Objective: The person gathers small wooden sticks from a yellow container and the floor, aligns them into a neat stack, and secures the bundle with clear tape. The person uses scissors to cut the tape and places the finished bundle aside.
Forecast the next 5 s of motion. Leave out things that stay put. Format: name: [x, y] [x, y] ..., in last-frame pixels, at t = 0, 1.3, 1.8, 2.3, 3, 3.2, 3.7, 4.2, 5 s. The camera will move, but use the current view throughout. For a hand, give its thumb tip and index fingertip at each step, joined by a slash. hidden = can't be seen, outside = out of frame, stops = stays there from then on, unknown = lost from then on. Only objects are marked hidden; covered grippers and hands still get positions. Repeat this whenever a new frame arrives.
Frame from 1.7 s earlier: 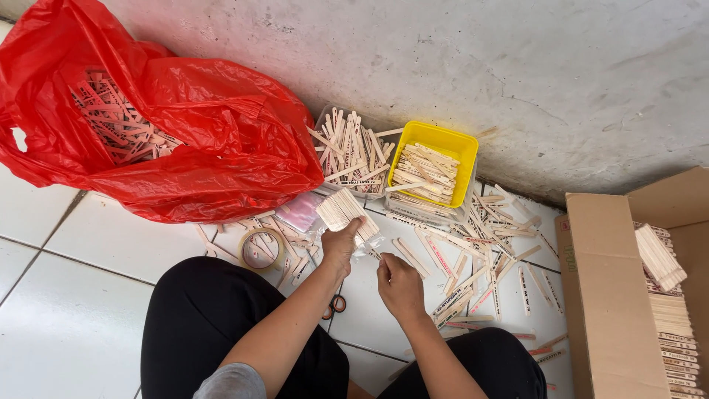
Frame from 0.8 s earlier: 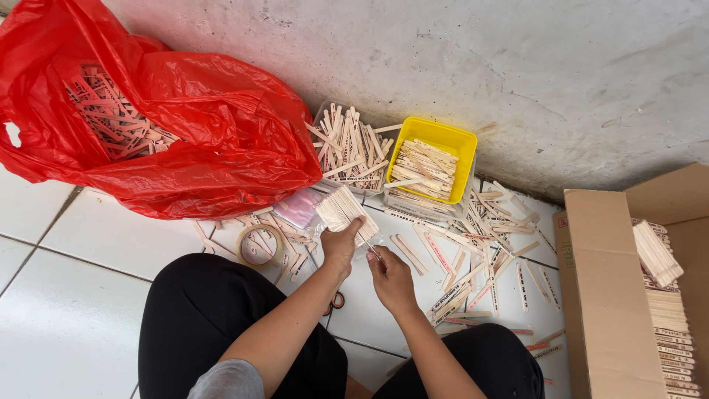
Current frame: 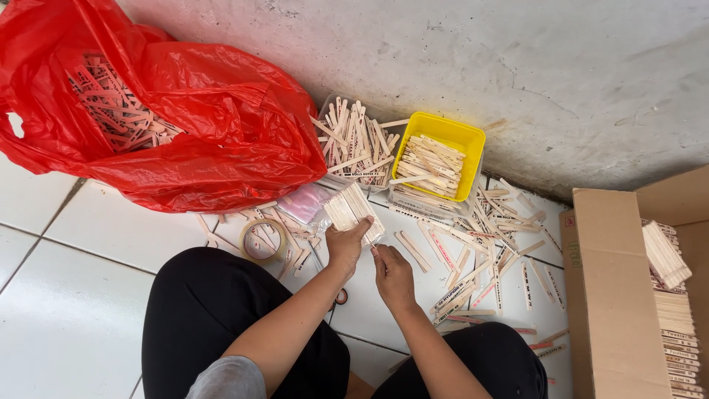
bundle of wooden sticks in a clear plastic bag: [353, 214] [354, 219] [355, 221] [358, 226] [376, 230] [390, 227] [401, 226] [406, 231] [389, 257]
left hand: [375, 221]/[360, 213] [372, 224]/[365, 220] [374, 226]/[366, 219] [365, 220]/[357, 216] [381, 224]/[373, 216] [372, 220]/[370, 218] [378, 227]/[377, 223] [383, 238]/[383, 230] [389, 243]/[387, 239]
right hand: [375, 246]/[372, 258] [391, 252]/[393, 251] [396, 252]/[394, 251] [396, 249]/[394, 248] [393, 240]/[392, 238] [406, 236]/[409, 242] [423, 234]/[424, 238] [432, 228]/[429, 233] [399, 238]/[400, 237]

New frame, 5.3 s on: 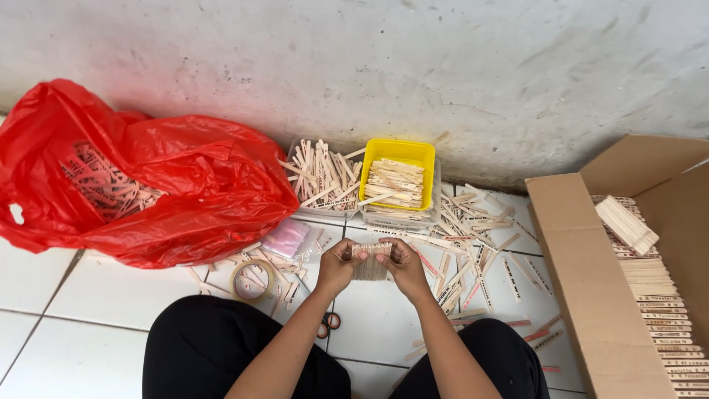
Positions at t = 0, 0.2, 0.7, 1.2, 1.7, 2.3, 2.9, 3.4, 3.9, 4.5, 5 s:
bundle of wooden sticks in a clear plastic bag: [371, 262] [371, 263] [372, 248] [368, 246] [368, 247] [366, 246] [368, 240] [372, 262] [370, 266] [358, 252] [368, 250]
left hand: [365, 256]/[360, 254] [365, 257]/[361, 254] [372, 259]/[373, 243] [368, 244]/[366, 247] [372, 246]/[367, 250] [368, 251]/[362, 245] [362, 232]/[363, 235] [368, 250]/[366, 248] [362, 237]/[365, 239] [344, 228]/[346, 230] [365, 248]/[369, 241]
right hand: [376, 257]/[379, 243] [379, 255]/[379, 250] [379, 238]/[382, 230] [373, 237]/[369, 232] [375, 238]/[366, 239] [369, 243]/[358, 244] [378, 254]/[374, 233] [373, 244]/[374, 237] [372, 254]/[377, 240] [357, 276]/[361, 271] [387, 239]/[371, 240]

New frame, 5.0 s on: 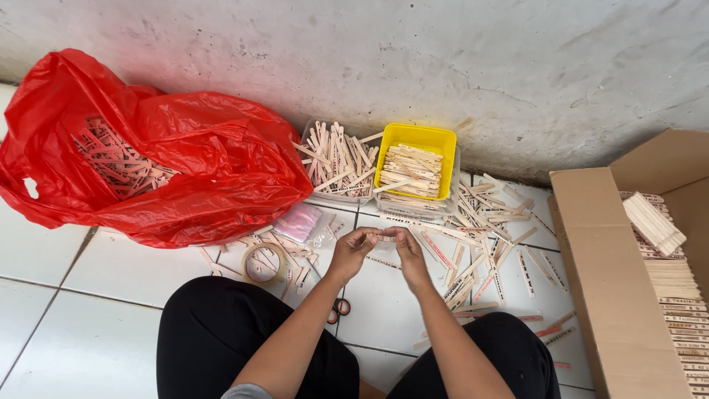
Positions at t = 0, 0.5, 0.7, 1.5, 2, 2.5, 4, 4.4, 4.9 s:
bundle of wooden sticks in a clear plastic bag: [382, 238] [380, 233] [380, 233] [383, 233] [386, 230] [380, 253] [376, 245] [381, 256] [391, 278]
left hand: [379, 237]/[383, 230] [372, 229]/[380, 231] [374, 228]/[381, 230] [381, 227]/[385, 227] [378, 224]/[383, 221] [372, 227]/[376, 233] [347, 224]/[358, 227] [371, 235]/[371, 232] [399, 276]/[387, 268]
right hand: [402, 228]/[385, 228] [389, 223]/[384, 231] [387, 225]/[384, 233] [403, 223]/[387, 230] [404, 220]/[393, 221] [394, 229]/[391, 232] [401, 237]/[396, 233] [419, 237]/[385, 236] [407, 242]/[373, 251]

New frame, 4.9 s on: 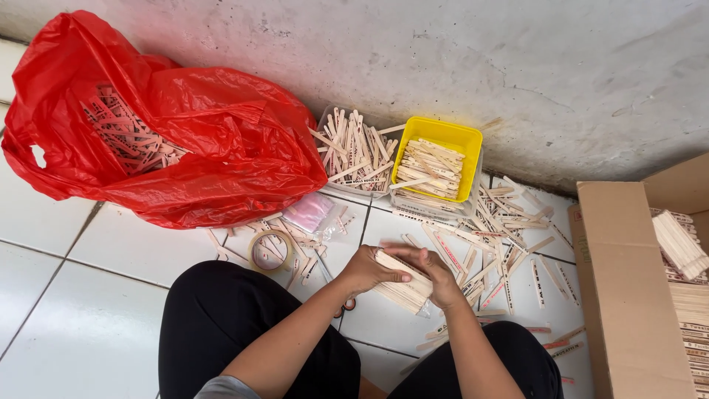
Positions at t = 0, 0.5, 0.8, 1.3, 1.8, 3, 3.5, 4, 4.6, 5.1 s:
bundle of wooden sticks in a clear plastic bag: [403, 282] [398, 283] [404, 270] [392, 251] [393, 250] [391, 257] [392, 253] [392, 254] [380, 250] [381, 255]
left hand: [412, 280]/[400, 270] [413, 287]/[395, 277] [410, 266]/[404, 252] [391, 237]/[385, 233] [393, 240]/[387, 233] [397, 253]/[390, 244] [394, 242]/[387, 235] [398, 243]/[390, 237] [384, 234]/[371, 226] [375, 232]/[371, 225]
right hand: [424, 245]/[386, 251] [420, 245]/[396, 238] [448, 228]/[406, 223] [431, 242]/[420, 238] [430, 238]/[418, 237] [426, 242]/[406, 244] [435, 238]/[411, 235] [428, 236]/[407, 233] [408, 241]/[408, 237] [412, 240]/[413, 236]

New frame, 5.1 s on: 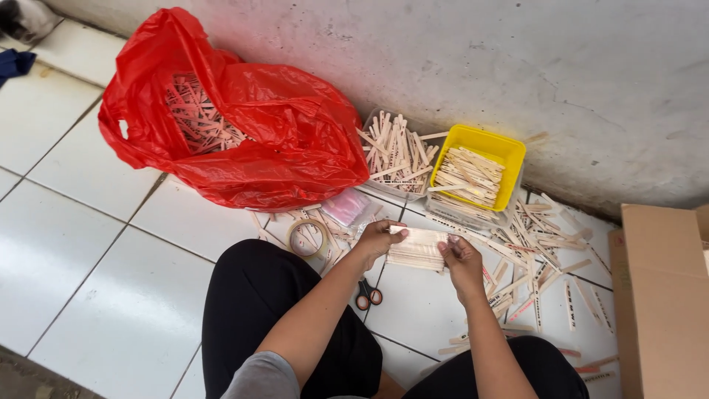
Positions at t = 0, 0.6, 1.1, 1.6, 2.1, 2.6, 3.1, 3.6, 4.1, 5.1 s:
bundle of wooden sticks in a clear plastic bag: [418, 248] [456, 260] [472, 277] [441, 244] [433, 244] [448, 273] [459, 270] stops
roll of clear tape: [308, 238] [308, 238] [308, 238] [308, 238] [308, 238] [332, 244] [338, 240] [407, 241] [410, 237] [406, 233]
left hand: [408, 231]/[404, 224] [419, 258]/[413, 246] [444, 272]/[439, 248] [425, 245]/[414, 227] [401, 224]/[386, 220] [325, 236]/[310, 211] [324, 224]/[323, 213] [402, 222]/[405, 223] [401, 219]/[401, 213] [397, 215]/[397, 209]
right hand: [443, 244]/[444, 240] [452, 236]/[459, 229] [439, 241]/[444, 238] [411, 263]/[412, 262] [438, 256]/[437, 258] [456, 265]/[465, 259] [449, 267]/[452, 257] [414, 253]/[406, 244] [414, 258]/[405, 244] [418, 255]/[423, 248]

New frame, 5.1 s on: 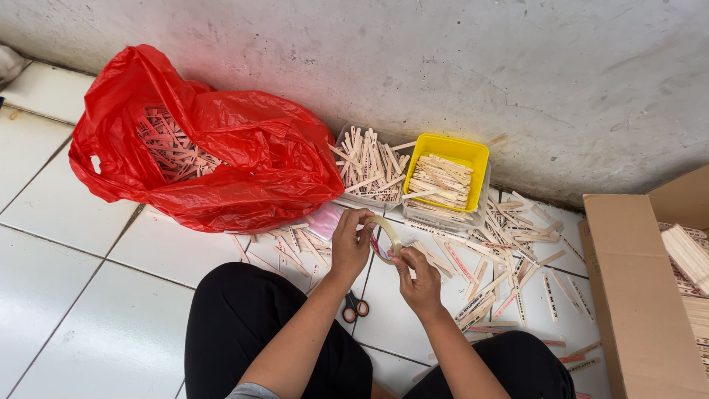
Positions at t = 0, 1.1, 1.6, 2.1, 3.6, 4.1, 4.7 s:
roll of clear tape: [381, 238] [381, 238] [385, 241] [408, 264] [372, 252] [356, 272] [363, 285]
scissors with black and orange handles: [351, 300] [351, 300] [351, 300] [351, 300] [351, 297] [426, 271] [414, 280]
left hand: [372, 222]/[371, 216] [372, 221]/[371, 216] [378, 225]/[375, 219] [395, 266]/[395, 253] [384, 254]/[374, 209] [369, 274]/[376, 229] [373, 291]/[387, 247]
right hand: [396, 259]/[399, 251] [397, 259]/[401, 252] [415, 252]/[411, 250] [445, 244]/[437, 253] [355, 313]/[363, 302] [428, 292]/[419, 280] [427, 303]/[415, 280]

